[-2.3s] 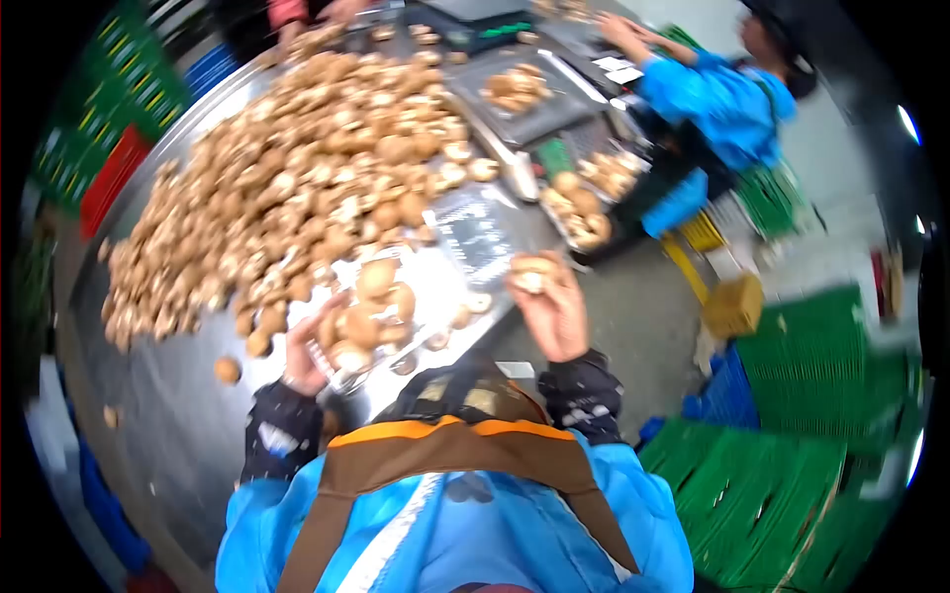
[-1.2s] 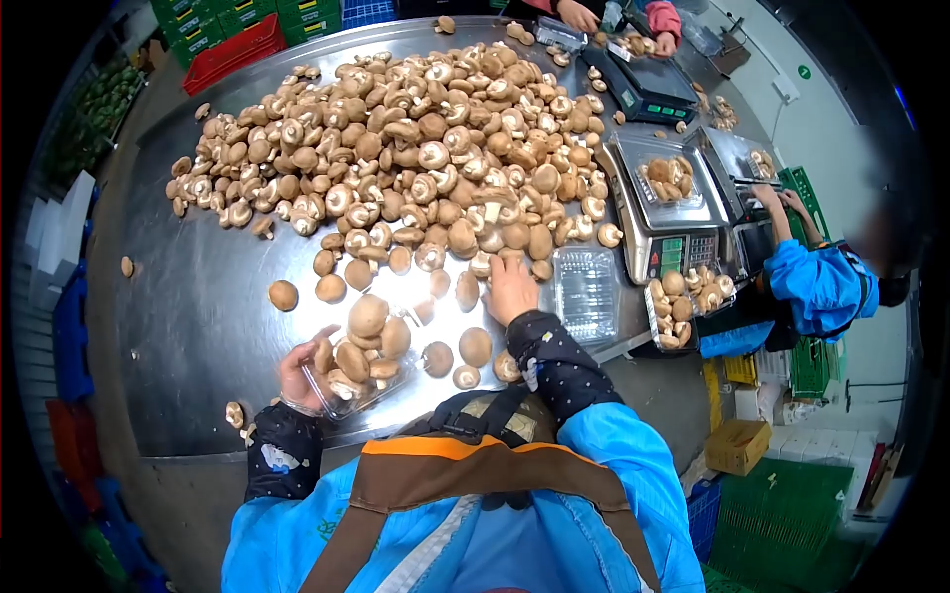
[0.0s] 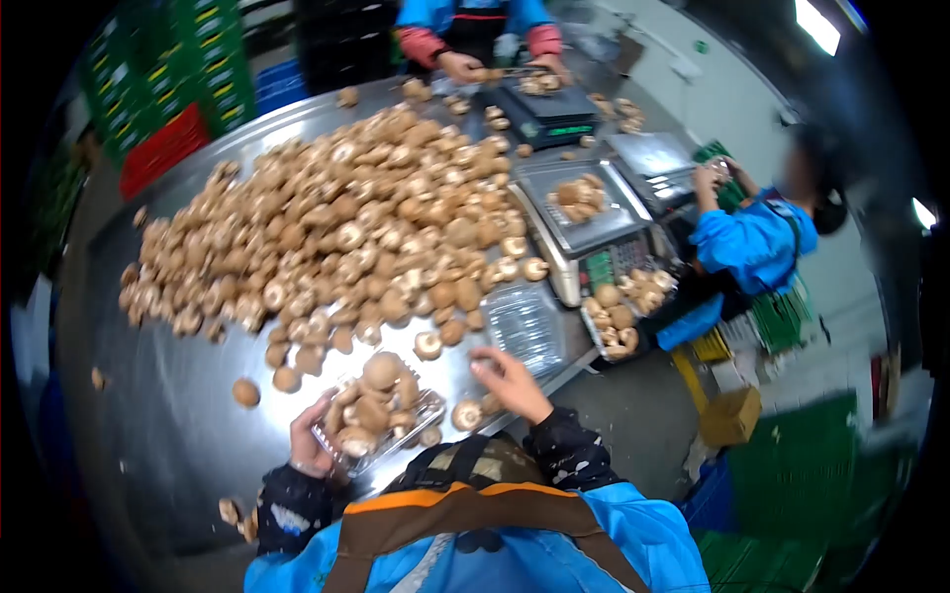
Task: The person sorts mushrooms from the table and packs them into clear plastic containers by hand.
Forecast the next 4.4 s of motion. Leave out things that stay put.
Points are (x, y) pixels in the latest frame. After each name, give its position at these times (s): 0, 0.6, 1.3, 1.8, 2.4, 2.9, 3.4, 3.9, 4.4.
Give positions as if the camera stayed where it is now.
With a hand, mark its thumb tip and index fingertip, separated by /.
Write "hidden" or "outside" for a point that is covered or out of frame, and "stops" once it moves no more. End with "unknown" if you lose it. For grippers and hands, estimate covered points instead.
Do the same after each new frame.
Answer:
clear plastic container of mushrooms: (377, 412) (447, 324) (572, 306) (619, 300) (618, 305) (623, 282) (633, 260) (630, 264) (624, 266)
left hand: (322, 404)/(342, 386) (409, 349)/(404, 315) (571, 337)/(561, 317) (613, 325)/(598, 306) (587, 325)/(570, 309) (569, 349)/(564, 338) (544, 353)/(540, 347) stops
right hand: (473, 371)/(474, 357) (508, 376)/(491, 351) (599, 347)/(588, 320) (639, 325)/(630, 300) (651, 340)/(649, 315) (647, 319)/(642, 294) (653, 296)/(646, 278) stops

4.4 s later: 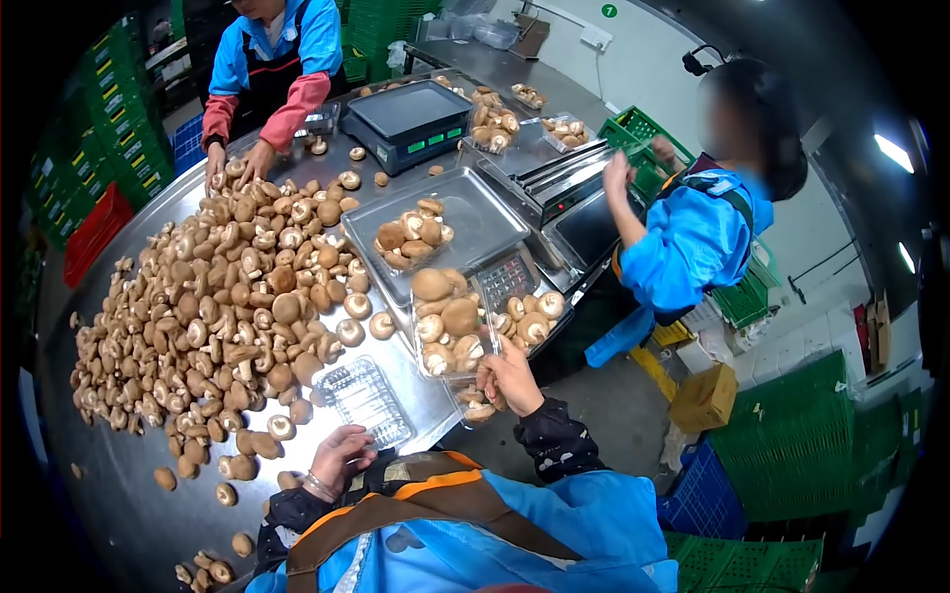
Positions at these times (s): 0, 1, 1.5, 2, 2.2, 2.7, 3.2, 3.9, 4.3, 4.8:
clear plastic container of mushrooms: (450, 322) (472, 250) (471, 251) (477, 257) (474, 257) (468, 255) (470, 236) (492, 176) (481, 176) (473, 130)
left hand: (359, 440)/(363, 431) (352, 434)/(356, 426) (353, 432)/(356, 425) (353, 435)/(356, 427) (353, 436)/(356, 427) (352, 434)/(357, 426) (353, 433)/(358, 426) (349, 431)/(351, 423) stops
right hand: (486, 358)/(480, 330) (506, 291)/(503, 269) (504, 293)/(499, 271) (507, 298)/(501, 275) (506, 298)/(500, 276) (501, 293)/(496, 271) (505, 275)/(501, 254) (512, 214)/(510, 199) (503, 213)/(501, 199) (482, 155)/(477, 151)

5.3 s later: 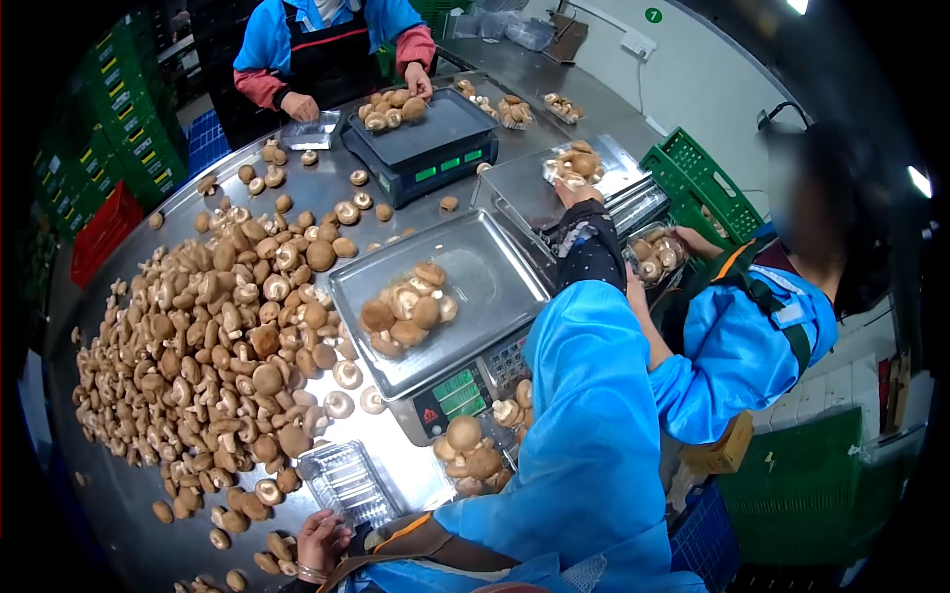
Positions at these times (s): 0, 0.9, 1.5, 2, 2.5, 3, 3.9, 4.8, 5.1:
clear plastic container of mushrooms: (574, 166) (492, 278) hidden hidden hidden hidden hidden hidden hidden
clear plastic container: hidden hidden hidden hidden hidden (215, 497) (78, 446) (96, 423) (100, 473)
stack of empty clear plastic containers: (349, 485) (336, 475) (316, 508) (316, 507) (319, 507) hidden hidden (298, 516) (298, 516)
left hand: (329, 520)/(329, 512) (325, 513)/(326, 507) (301, 507)/(302, 473) (302, 506)/(300, 472) (305, 503)/(300, 469) (273, 546)/(198, 498) (92, 463)/(85, 457) (105, 455)/(92, 421) (118, 512)/(101, 470)
right hand: (583, 171)/(574, 171) (325, 525)/(328, 501) (316, 518)/(330, 526) (312, 508)/(318, 512) (316, 511)/(324, 506) (217, 491)/(217, 493) (198, 498)/(199, 494) (199, 497)/(199, 490) (177, 504)/(177, 493)

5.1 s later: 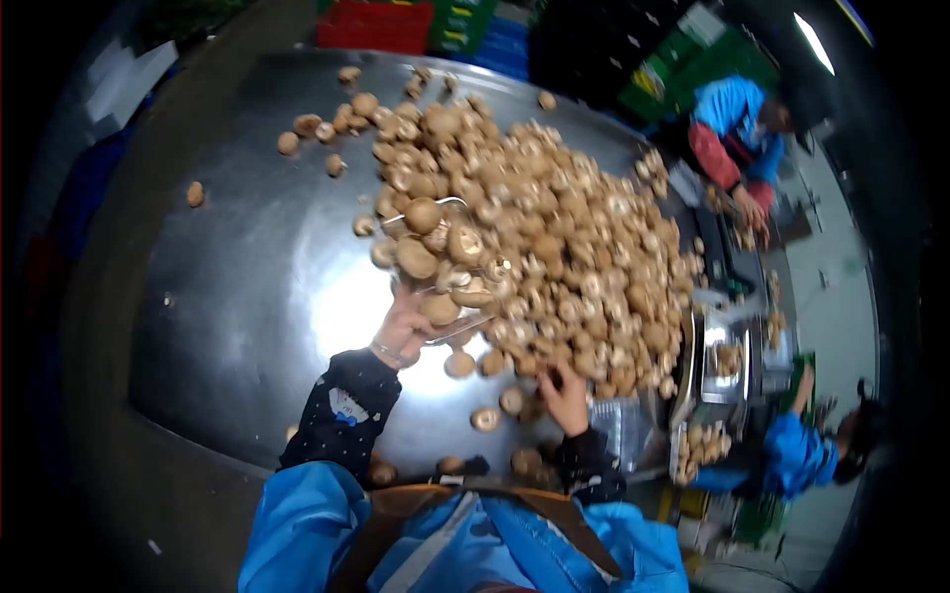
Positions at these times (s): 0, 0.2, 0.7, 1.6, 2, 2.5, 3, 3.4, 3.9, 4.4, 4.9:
clear plastic container of mushrooms: (726, 359) (726, 359) (726, 359) (726, 359) (726, 359) (726, 359) (726, 359) (726, 361) (758, 394) (757, 441) (685, 435)
clear plastic container: (442, 267) (482, 361) (543, 408) (600, 418) (576, 421) (579, 407) (606, 417) (634, 423) (726, 378) stops
brown mushroom with white underside: (465, 243) (510, 349) (567, 424) (661, 387) hidden hidden hidden hidden hidden hidden hidden
brown mushroom: hidden hidden hidden hidden (642, 386) (628, 417) (595, 424) (619, 427) (727, 378) hidden hidden
left hand: (432, 333)/(430, 260) (474, 420)/(460, 343) (527, 462)/(520, 402) (586, 461)/(575, 405) (562, 466)/(560, 421) (564, 457)/(557, 408) (580, 459)/(591, 428) (608, 461)/(615, 427) (711, 407)/(717, 387) (729, 408)/(725, 409) (675, 422)/(675, 423)
right hand: (540, 375)/(541, 364) (554, 385)/(579, 348) (562, 431)/(580, 389) (654, 401)/(668, 385) (648, 387)/(651, 381) (623, 434)/(641, 403) (720, 401)/(713, 396) (723, 373)/(713, 374) (754, 417)/(749, 419) (755, 464)/(751, 460) (760, 399)/(753, 393)

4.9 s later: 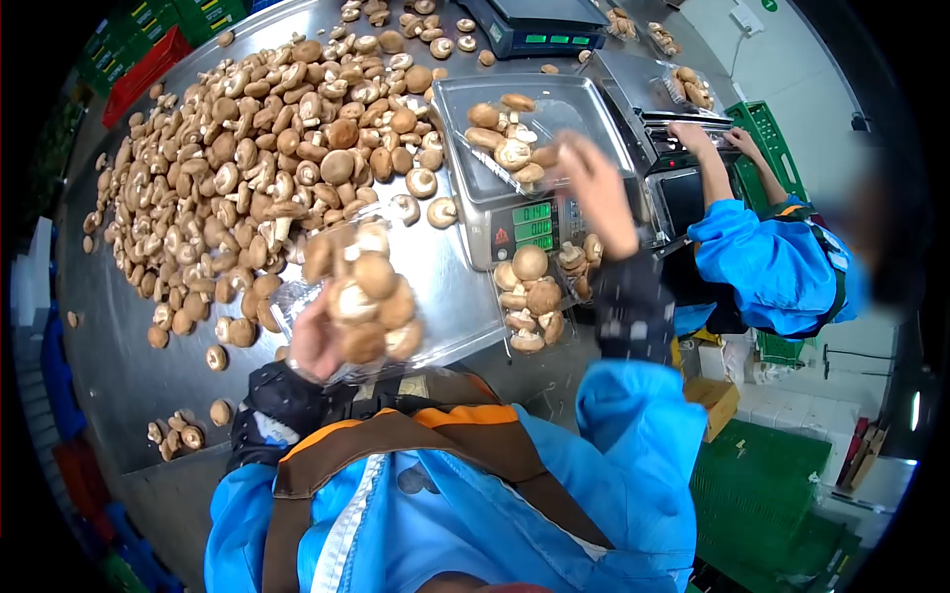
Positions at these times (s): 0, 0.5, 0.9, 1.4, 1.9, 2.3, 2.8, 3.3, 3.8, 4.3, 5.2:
clear plastic container of mushrooms: (364, 294) (287, 345) (284, 344) (261, 356) (268, 357) (283, 327) (430, 146) (674, 53) (661, 50) stops
clear plastic container: (509, 142) (491, 139) (522, 111) (533, 116) stops
stack of empty clear plastic containers: (297, 308) (297, 308) (297, 308) (297, 308) (297, 308) (297, 308) (297, 308) (297, 308) (325, 325) (324, 311) (339, 338)
small brown mushroom: hidden hidden hidden hidden (335, 201) (558, 105) (562, 104) (562, 104) hidden hidden hidden
left hand: (323, 283)/(358, 277) (254, 354)/(275, 334) (261, 351)/(283, 332) (245, 365)/(264, 343) (247, 362)/(264, 342) (257, 334)/(279, 315) (391, 153)/(428, 151) (435, 178)/(437, 163) (286, 330)/(264, 310) (299, 327)/(287, 318) (308, 296)/(311, 271)
right hand: (559, 152)/(550, 148) (477, 158)/(517, 100) (517, 143)/(546, 91) (324, 215)/(322, 207) (345, 225)/(335, 216) (566, 121)/(565, 102) (501, 206)/(470, 190) (652, 103)/(639, 89) (637, 84)/(630, 77) (301, 371)/(304, 336) (317, 332)/(317, 340)

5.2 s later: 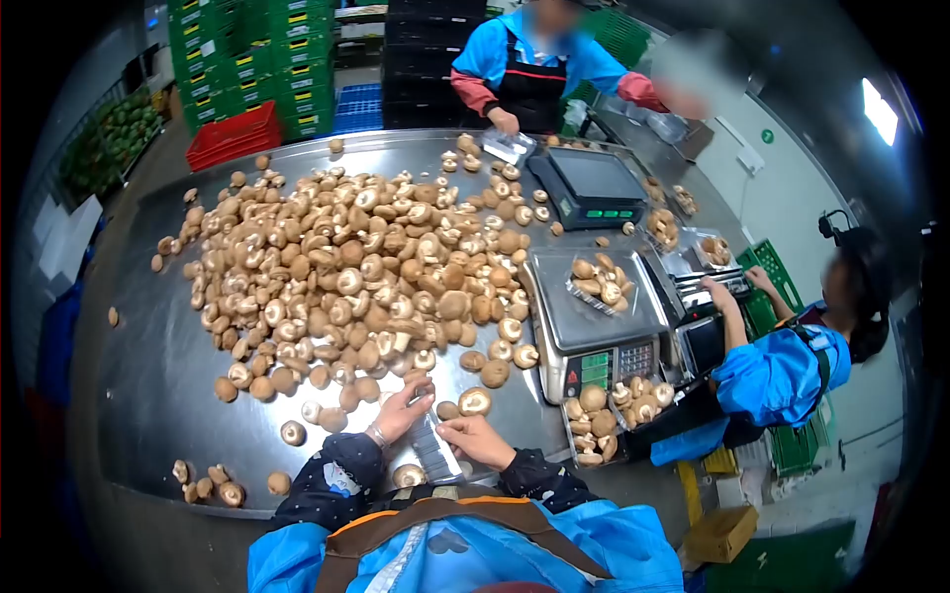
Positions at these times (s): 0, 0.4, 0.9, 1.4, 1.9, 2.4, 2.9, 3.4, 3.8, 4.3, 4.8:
clear plastic container: hidden hidden hidden hidden (479, 361) (436, 374) (371, 378) (174, 406) (267, 352) (277, 352) (287, 392)
stack of empty clear plastic containers: (432, 442) (437, 441) (441, 444) (443, 438) (510, 423) stops
left hand: (431, 399)/(430, 381) (443, 399)/(452, 380) (448, 398)/(456, 382) (444, 404)/(448, 377) (443, 396)/(424, 350) (439, 426)/(410, 368) (382, 438)/(374, 386) (162, 409)/(150, 396) (257, 367)/(253, 344) (278, 395)/(273, 350) (286, 437)/(275, 391)
right hand: (440, 427)/(432, 435) (454, 424)/(451, 443) (457, 427)/(455, 440) (456, 424)/(454, 431) (509, 366)/(515, 363) (423, 394)/(428, 396) (412, 428)/(413, 412) (376, 464)/(374, 459) (384, 458)/(385, 454) (388, 456)/(392, 451) (300, 428)/(316, 380)

